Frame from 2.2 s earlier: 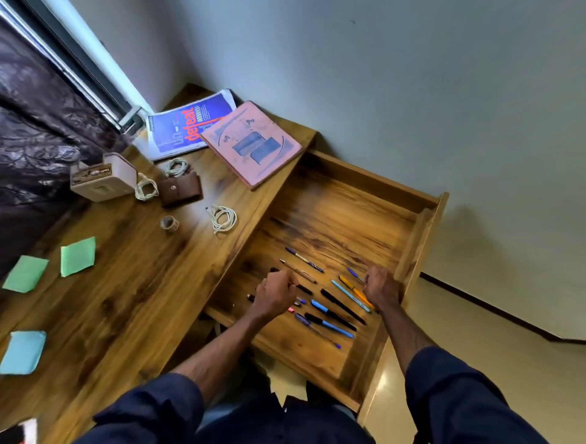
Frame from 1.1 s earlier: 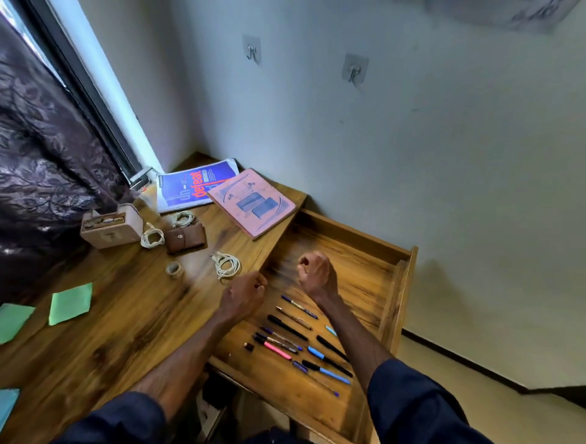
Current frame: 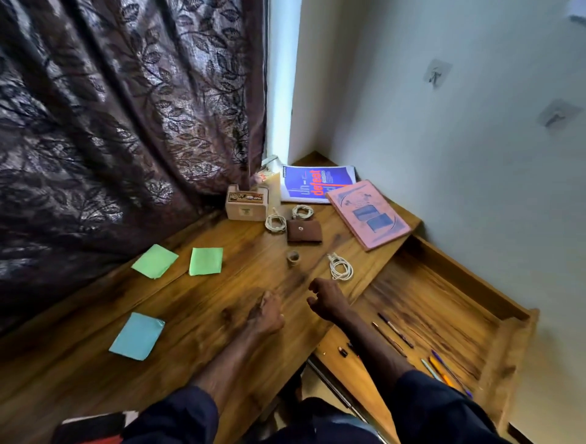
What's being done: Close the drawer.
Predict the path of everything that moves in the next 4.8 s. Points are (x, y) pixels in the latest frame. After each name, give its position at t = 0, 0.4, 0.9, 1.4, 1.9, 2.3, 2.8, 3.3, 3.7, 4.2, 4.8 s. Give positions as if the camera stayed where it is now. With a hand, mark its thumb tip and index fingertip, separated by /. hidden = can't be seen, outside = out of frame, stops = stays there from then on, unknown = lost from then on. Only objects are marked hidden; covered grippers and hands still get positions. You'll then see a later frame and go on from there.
coiled white cable: (340, 267) (340, 267) (341, 265) (328, 265) (323, 265) (348, 277) (405, 300) (417, 298) (406, 287) (396, 278) (396, 280)
coiled white cable: (276, 222) (276, 222) (276, 222) (275, 222) (264, 245) (310, 249) (386, 306) (397, 287) (382, 292) (384, 287) (383, 287)
left hand: (281, 314)/(279, 305) (280, 293)/(281, 280) (273, 267)/(276, 262) (269, 241)/(276, 221) (264, 254)/(258, 248) (311, 258)/(305, 250) (387, 306)/(384, 303) (400, 293)/(400, 291) (382, 302)/(382, 302) (382, 299)/(387, 291) (336, 253)/(340, 248)
right hand: (309, 298)/(310, 288) (307, 298)/(310, 285) (332, 271)/(337, 271) (329, 269)/(328, 266) (325, 273)/(325, 270) (350, 291)/(351, 287) (404, 310)/(406, 310) (417, 306)/(419, 304) (408, 295)/(407, 290) (396, 285)/(400, 279) (354, 253)/(353, 249)

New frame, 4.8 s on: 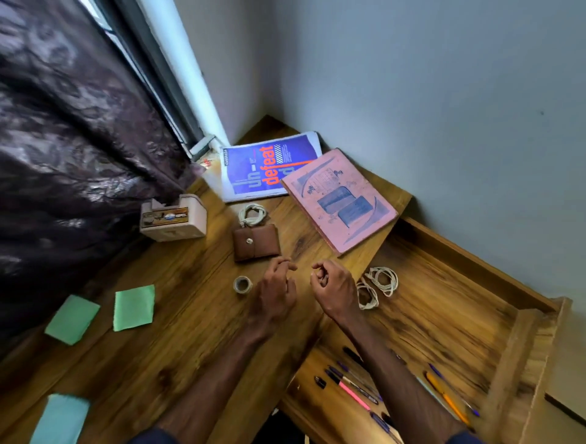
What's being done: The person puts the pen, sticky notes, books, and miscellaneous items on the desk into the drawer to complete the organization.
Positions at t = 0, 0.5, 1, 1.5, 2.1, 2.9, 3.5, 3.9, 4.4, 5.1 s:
coiled white cable: (252, 215) (252, 215) (258, 210) (352, 273) (403, 255) stops
brown leather wallet: (256, 244) (256, 244) (256, 244) (256, 244) (256, 244) (256, 244) (256, 244) (253, 250) (319, 289) (447, 344)
small tape roll: (243, 285) (243, 285) (243, 285) (243, 285) (243, 285) (243, 285) (239, 283) (232, 300) (290, 304) (395, 319)
left hand: (290, 278)/(296, 269) (246, 245)/(245, 238) (256, 217)/(254, 213) (356, 290)/(357, 281) (353, 283)/(365, 262) (349, 277)/(346, 278) (247, 292)/(238, 275) (239, 309)/(232, 291) (298, 316)/(290, 295) (395, 326)/(397, 306)
right hand: (314, 274)/(313, 268) (284, 279)/(286, 266) (298, 274)/(298, 266) (360, 275)/(359, 276) (408, 257)/(413, 260) (357, 293)/(355, 284) (263, 259)/(263, 243) (255, 261)/(264, 236) (315, 295)/(329, 285) (446, 351)/(462, 344)

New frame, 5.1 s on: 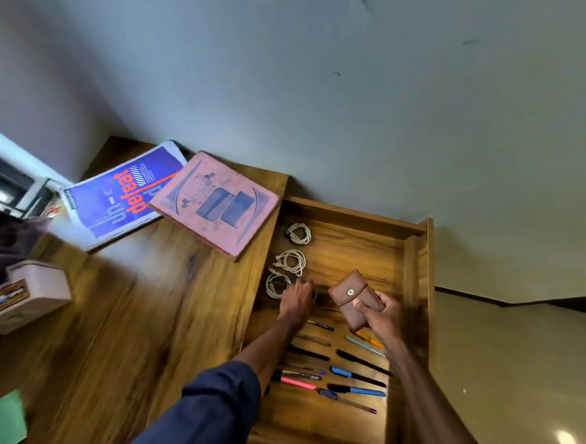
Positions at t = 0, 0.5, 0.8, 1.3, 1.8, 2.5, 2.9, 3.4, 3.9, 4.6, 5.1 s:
brown leather wallet: (355, 298) (336, 271) stops
beige plastic pen holder: (29, 295) (29, 295) (29, 295) (29, 295) (29, 295) (29, 295) (29, 295) (29, 295) (26, 293) (86, 342) (75, 355)
left hand: (311, 302)/(309, 282) (310, 304)/(309, 285) (308, 302)/(307, 281) (302, 305)/(300, 286) (180, 338)/(178, 316) (120, 397)/(114, 383) (124, 395)/(122, 395) (65, 368)/(48, 362) (33, 305)/outside (94, 388)/(87, 390) (36, 428)/(45, 412)
right hand: (355, 306)/(366, 293) (343, 266)/(356, 261) (349, 274)/(355, 267) (332, 294)/(336, 276) (230, 297)/(222, 287) (163, 365)/(156, 364) (170, 381)/(163, 379) (81, 375)/(95, 397) (90, 315)/(78, 318) (84, 352)/(118, 345) (64, 381)/(84, 353)

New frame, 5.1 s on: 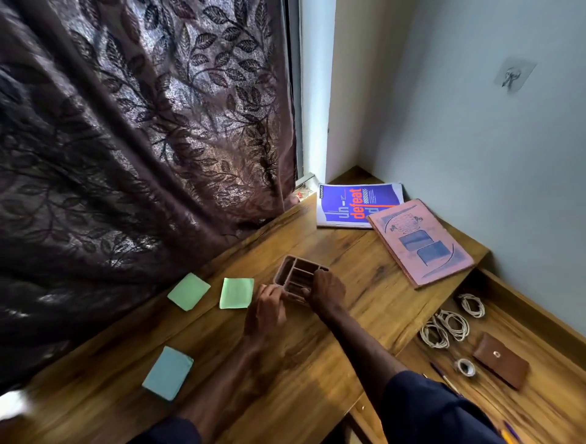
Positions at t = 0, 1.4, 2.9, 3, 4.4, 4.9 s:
beige plastic pen holder: (300, 279) (485, 359) outside outside outside outside
wooden drawer with pens: (490, 385) (490, 385) (490, 385) (490, 385) (490, 385) outside
left hand: (277, 303)/(285, 298) (440, 358)/(442, 352) (500, 413)/(511, 421) (514, 426)/(523, 434) outside outside
right hand: (303, 287)/(315, 280) (509, 377)/(511, 399) (579, 404)/(579, 415) outside outside outside

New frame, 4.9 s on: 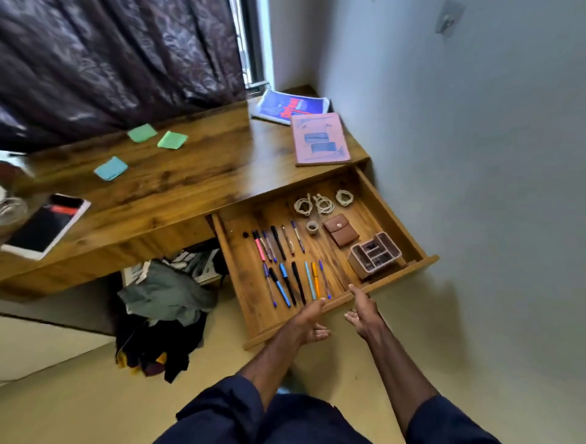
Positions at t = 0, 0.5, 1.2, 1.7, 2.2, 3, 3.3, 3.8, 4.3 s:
wooden drawer with pens: (311, 252) (310, 235) (300, 204) (291, 203) (281, 201) stops
left hand: (325, 299)/(321, 317) (313, 271)/(317, 280) (270, 206)/(273, 204) unknown
right hand: (347, 286)/(349, 297) (330, 245)/(334, 259) (287, 169)/(293, 189) unknown

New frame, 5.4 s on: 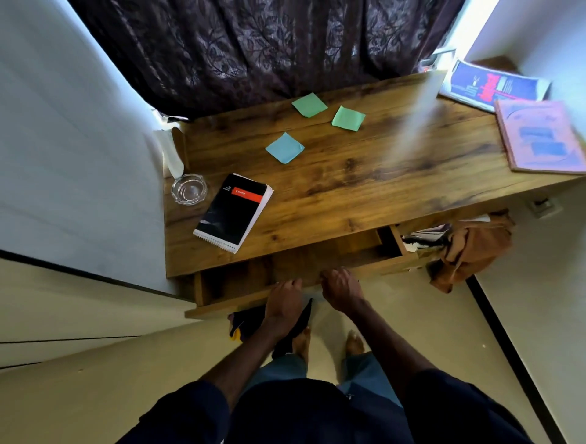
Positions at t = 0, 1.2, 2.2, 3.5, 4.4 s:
empty wooden drawer: (298, 270) (330, 358) (214, 271) stops
pink notebook: (540, 136) (540, 136) (540, 136) (547, 136) outside
left hand: (295, 293)/(300, 279) outside (568, 339)/(570, 332) (539, 131)/(525, 136) outside
right hand: (326, 278)/(325, 285) (373, 430)/(373, 421) outside (559, 153)/(559, 145) outside

